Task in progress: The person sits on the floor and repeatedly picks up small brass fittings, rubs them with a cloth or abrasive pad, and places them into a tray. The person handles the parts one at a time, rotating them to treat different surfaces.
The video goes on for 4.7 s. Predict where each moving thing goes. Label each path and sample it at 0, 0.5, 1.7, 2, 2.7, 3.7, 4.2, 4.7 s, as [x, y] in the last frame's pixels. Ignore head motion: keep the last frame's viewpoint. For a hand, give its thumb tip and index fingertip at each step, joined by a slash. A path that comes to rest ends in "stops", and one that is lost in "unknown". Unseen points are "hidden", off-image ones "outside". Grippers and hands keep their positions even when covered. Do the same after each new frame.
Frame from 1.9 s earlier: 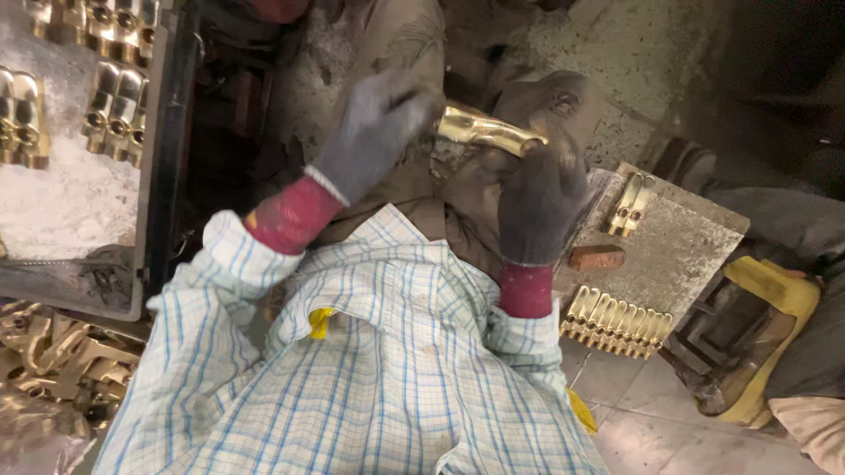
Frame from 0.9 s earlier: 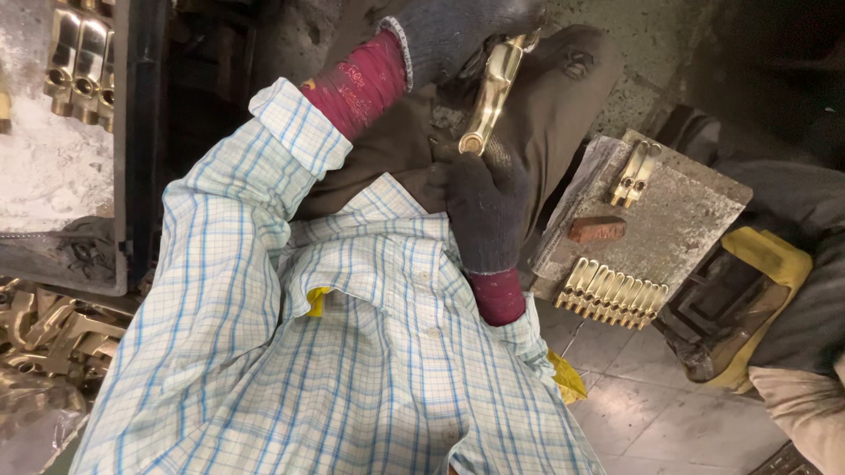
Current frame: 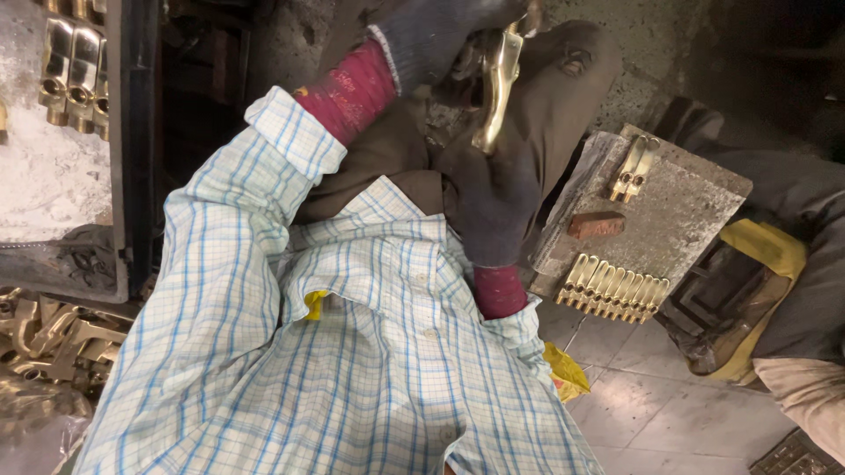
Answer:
polished brass tap body: [502, 82] outside outside outside outside outside outside outside
left hand: [503, 13]/[509, 36] outside outside outside outside outside outside outside
right hand: [472, 153]/[484, 120] [563, 25]/outside outside outside outside outside outside outside

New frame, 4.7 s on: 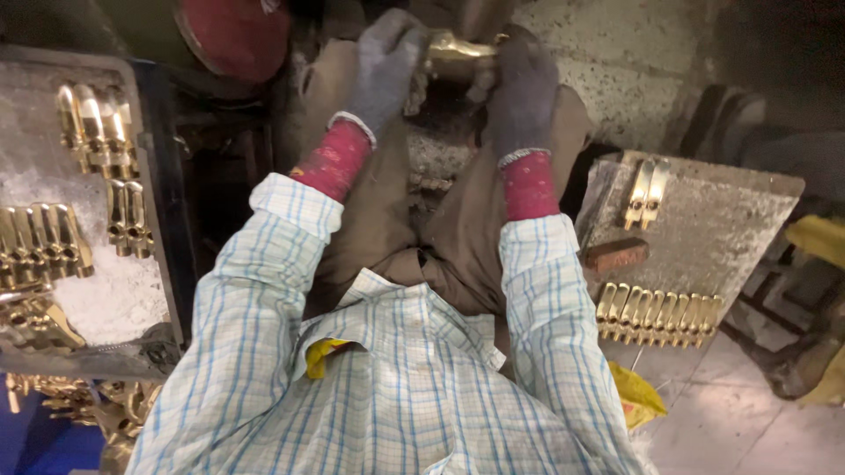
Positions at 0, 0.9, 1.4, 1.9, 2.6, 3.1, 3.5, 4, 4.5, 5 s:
polished brass tap body: [461, 49] [474, 46] [470, 129] [466, 143] [475, 45] [475, 42] [460, 44] [484, 74] [500, 96] [477, 49]
left hand: [423, 30]/[430, 41] [429, 27]/[436, 47] [419, 114]/[431, 108] [411, 152]/[418, 116] [459, 66]/[453, 45] [466, 51]/[462, 42] [455, 47]/[453, 41] [444, 75]/[455, 51] [449, 101]/[460, 74] [454, 59]/[452, 43]
right hand: [504, 48]/[491, 57] [526, 31]/[509, 39] [506, 150]/[500, 132] [509, 155]/[530, 126] [483, 60]/[479, 58] [476, 61]/[482, 55] [475, 64]/[475, 61] [507, 85]/[511, 62] [545, 105]/[539, 85] [517, 46]/[500, 48]

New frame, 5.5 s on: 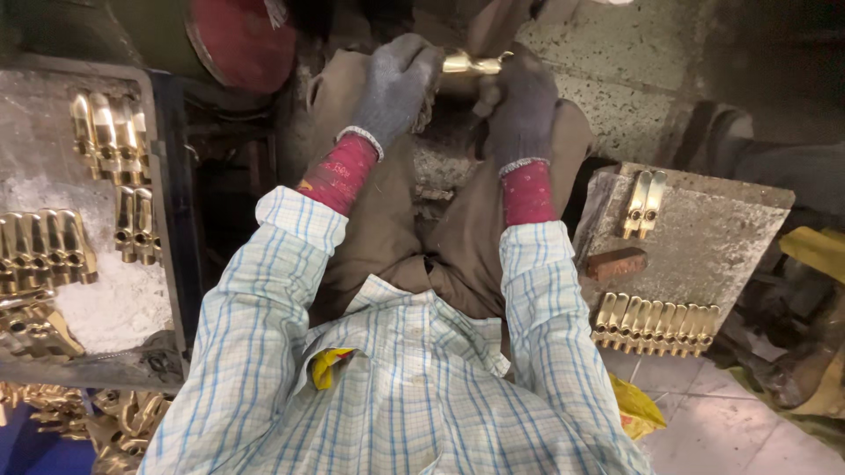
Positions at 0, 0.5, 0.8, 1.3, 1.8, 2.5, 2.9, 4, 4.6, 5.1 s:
polished brass tap body: [470, 63] [466, 67] [467, 70] [487, 170] [478, 189] [475, 177] [479, 172] [481, 71] [477, 90] [467, 72]
left hand: [435, 52]/[437, 71] [428, 42]/[431, 76] [430, 37]/[437, 73] [483, 112]/[503, 94] [493, 126]/[510, 109] [490, 125]/[508, 108] [491, 124]/[509, 108] [434, 72]/[447, 64] [428, 68]/[436, 73] [414, 54]/[430, 57]
right hand: [493, 69]/[488, 75] [515, 62]/[508, 77] [517, 54]/[511, 66] [454, 249]/[450, 247] [456, 257]/[460, 236] [438, 263]/[440, 257] [440, 256]/[441, 248] [509, 61]/[501, 45] [515, 116]/[529, 76] [510, 73]/[509, 51]

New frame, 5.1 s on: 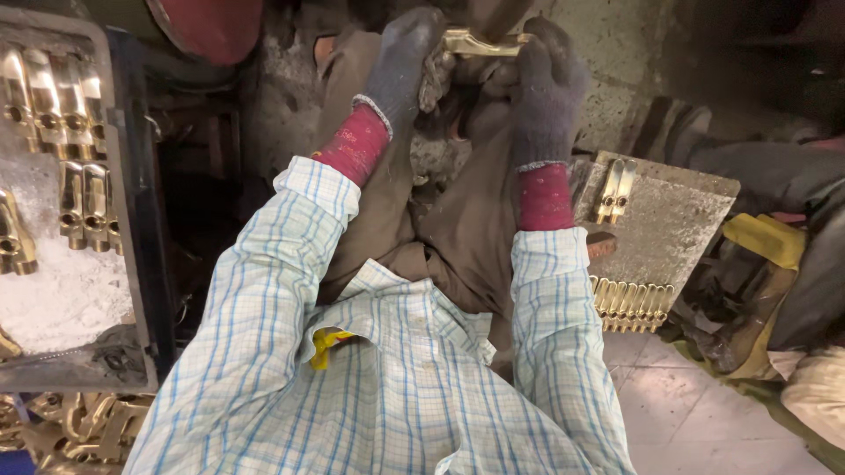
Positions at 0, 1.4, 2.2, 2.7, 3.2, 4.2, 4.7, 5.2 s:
polished brass tap body: [483, 45] [467, 80] [472, 47] [465, 42] [442, 92] [307, 148] hidden hidden
left hand: [428, 22]/[443, 27] [409, 80]/[421, 69] [442, 25]/[442, 47] [436, 14]/[435, 44] [420, 28]/[433, 42] [307, 167]/[311, 134] unknown
right hand: [530, 47]/[528, 24] [506, 115]/[500, 97] [494, 52]/[490, 47] [514, 46]/[502, 49] [461, 149]/[455, 138] [360, 215]/[361, 207] [373, 148]/[356, 147] [369, 147]/[353, 148]

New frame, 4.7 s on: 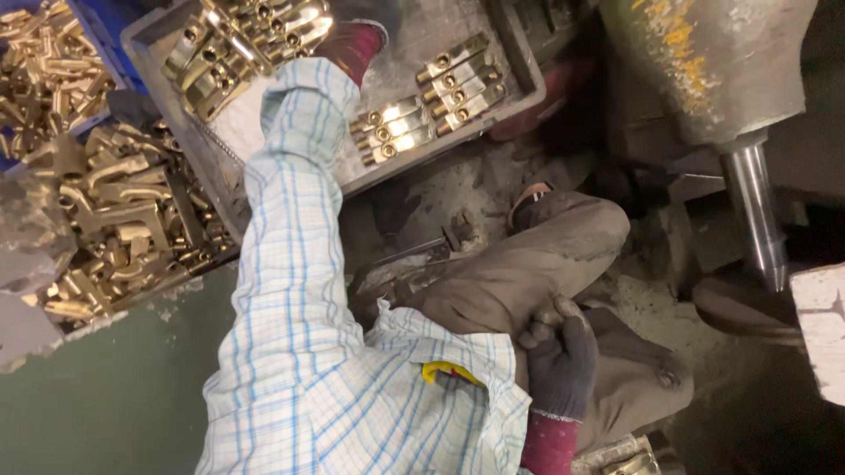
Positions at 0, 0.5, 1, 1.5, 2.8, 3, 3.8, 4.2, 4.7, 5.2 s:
brass tap body: hidden hidden hidden hidden [667, 426] [650, 407] [649, 386] [651, 388] [613, 342] [621, 344]
reddish-brown polishing compound bar: outside outside outside outside outside outside outside outside [703, 408] [736, 373]
right hand: [576, 319]/[563, 303] [577, 317]/[564, 304] [574, 325]/[560, 310] [575, 320]/[565, 308] [660, 448]/[663, 397] [620, 421]/[631, 386] outside outside [704, 413]/[718, 389] [750, 381]/[751, 368]

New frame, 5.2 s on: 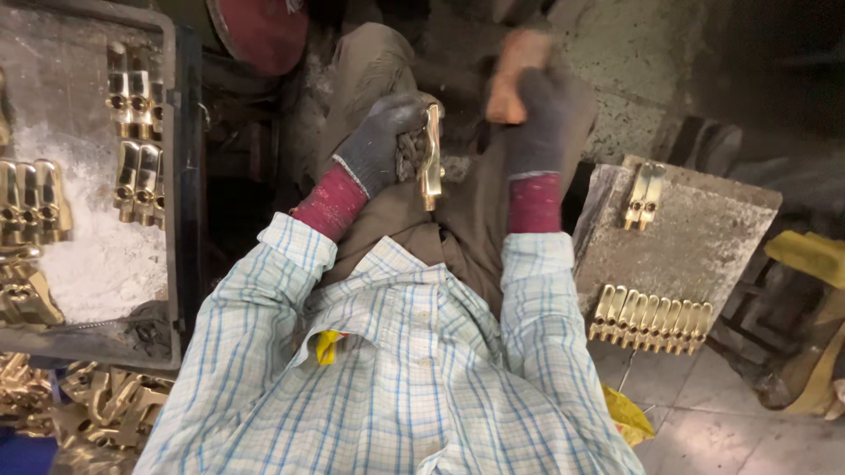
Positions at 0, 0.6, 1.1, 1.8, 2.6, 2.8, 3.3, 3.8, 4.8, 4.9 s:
brass tap body: [432, 156] [484, 168] [504, 134] [509, 78] [521, 69] [519, 67] [495, 107] [500, 88] [504, 58] [501, 61]
reddish-brown polishing compound bar: [516, 77] [624, 248] [603, 248] stops
left hand: [422, 107]/[438, 108] [487, 115]/[505, 121] [492, 88]/[509, 82] [489, 71]/[501, 71] [495, 63]/[506, 71] [493, 61]/[500, 72] [480, 68]/[494, 78] [483, 61]/[494, 72] [475, 53]/[490, 60] [476, 54]/[490, 68]
right hand: [539, 68]/[537, 56] [612, 239]/[635, 247] [489, 163]/[523, 126] [481, 81]/[505, 70] [488, 70]/[502, 62] [488, 67]/[503, 63] [475, 129]/[497, 94] [475, 111]/[498, 77] [485, 69]/[496, 64] [483, 70]/[489, 70]

